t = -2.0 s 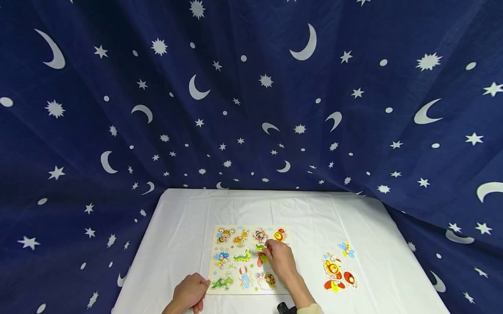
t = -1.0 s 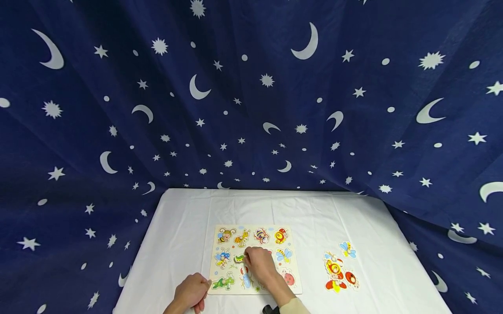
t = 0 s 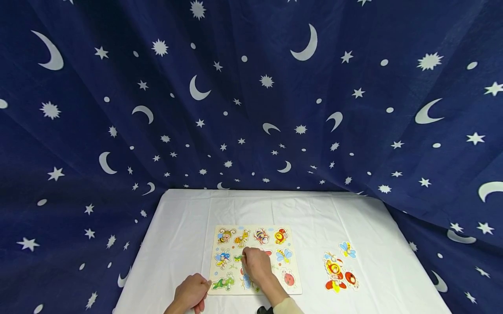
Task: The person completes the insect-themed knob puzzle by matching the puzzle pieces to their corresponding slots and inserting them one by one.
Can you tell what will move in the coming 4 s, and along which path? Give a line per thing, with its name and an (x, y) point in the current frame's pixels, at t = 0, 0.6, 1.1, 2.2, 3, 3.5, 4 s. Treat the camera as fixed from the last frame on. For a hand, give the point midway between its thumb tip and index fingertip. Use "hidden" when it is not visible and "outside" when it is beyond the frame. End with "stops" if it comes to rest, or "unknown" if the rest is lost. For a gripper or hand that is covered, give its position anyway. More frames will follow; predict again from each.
blue stag beetle puzzle piece: (332, 259) (332, 259) (332, 259) (332, 259) (332, 259) (329, 259) (321, 249)
right hand: (248, 261) (264, 255) (272, 257) (303, 259) (338, 261) (342, 267) (332, 252)

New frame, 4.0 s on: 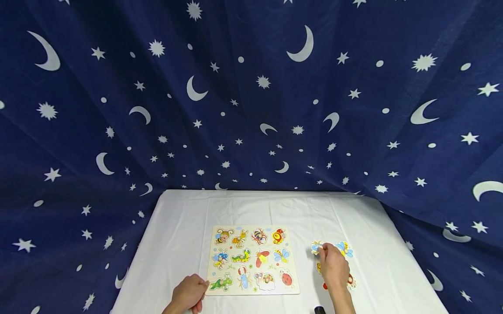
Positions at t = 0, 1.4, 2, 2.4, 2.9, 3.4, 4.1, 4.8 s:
blue stag beetle puzzle piece: (317, 249) (270, 259) (256, 268) (245, 276) stops
right hand: (329, 252) (276, 261) (264, 270) (251, 277) (247, 281) (246, 283) (270, 267) (287, 264)

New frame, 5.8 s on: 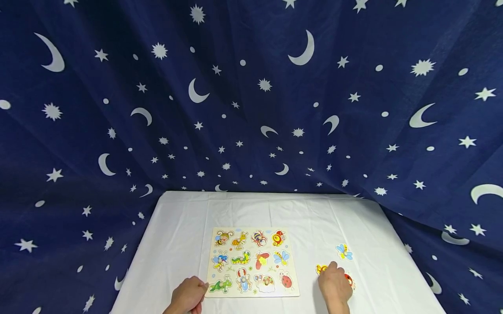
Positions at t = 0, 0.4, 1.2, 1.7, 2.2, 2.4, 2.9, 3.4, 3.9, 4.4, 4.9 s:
yellow bug with red head puzzle piece: (322, 270) (322, 266) (301, 255) (284, 248) (279, 239) stops
right hand: (335, 277) (334, 274) (307, 258) (292, 251) (288, 242) (288, 241) (286, 240) (283, 238) (284, 238) (292, 240) (310, 243)

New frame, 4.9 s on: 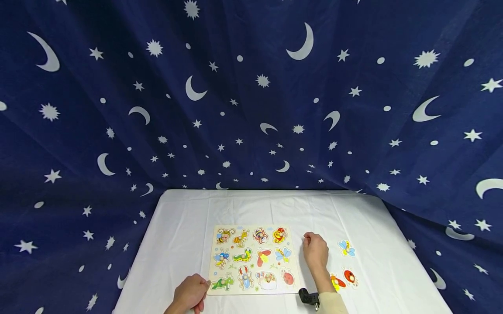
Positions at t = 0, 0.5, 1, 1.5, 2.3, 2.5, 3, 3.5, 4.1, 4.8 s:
blue dragonfly puzzle piece: (347, 248) (347, 248) (346, 246) (345, 245) (319, 235) (305, 239) (291, 247) (283, 252) stops
right hand: (312, 241) (326, 243) (342, 245) (356, 252) (329, 239) (317, 241) (303, 248) (295, 252) (290, 257) (291, 256)

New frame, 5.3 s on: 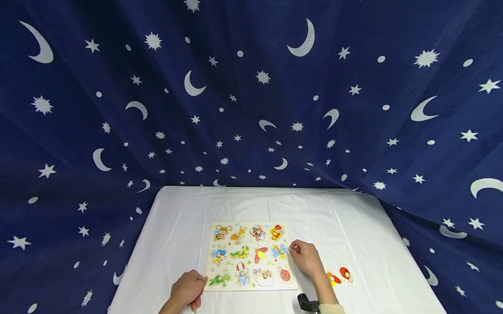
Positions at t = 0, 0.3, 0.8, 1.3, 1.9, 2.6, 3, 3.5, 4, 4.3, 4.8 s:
red-winged firefly puzzle piece: (333, 278) (333, 278) (333, 278) (325, 282) (325, 276) (308, 263) (293, 262) (273, 258) (259, 257) stops
right hand: (297, 252) (307, 255) (319, 266) (335, 279) (335, 276) (316, 261) (301, 261) (280, 257) (268, 257) stops

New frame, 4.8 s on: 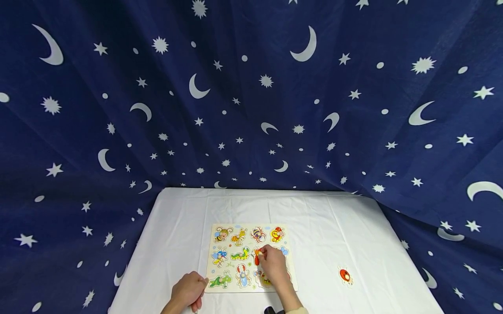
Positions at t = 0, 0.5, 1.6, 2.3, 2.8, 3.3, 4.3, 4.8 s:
red ladybug puzzle piece: (346, 276) (346, 276) (346, 276) (346, 276) (346, 276) (345, 273) (342, 271) (318, 259)
right hand: (265, 258) (266, 258) (292, 259) (313, 261) (331, 266) (352, 275) (355, 280) (329, 265)

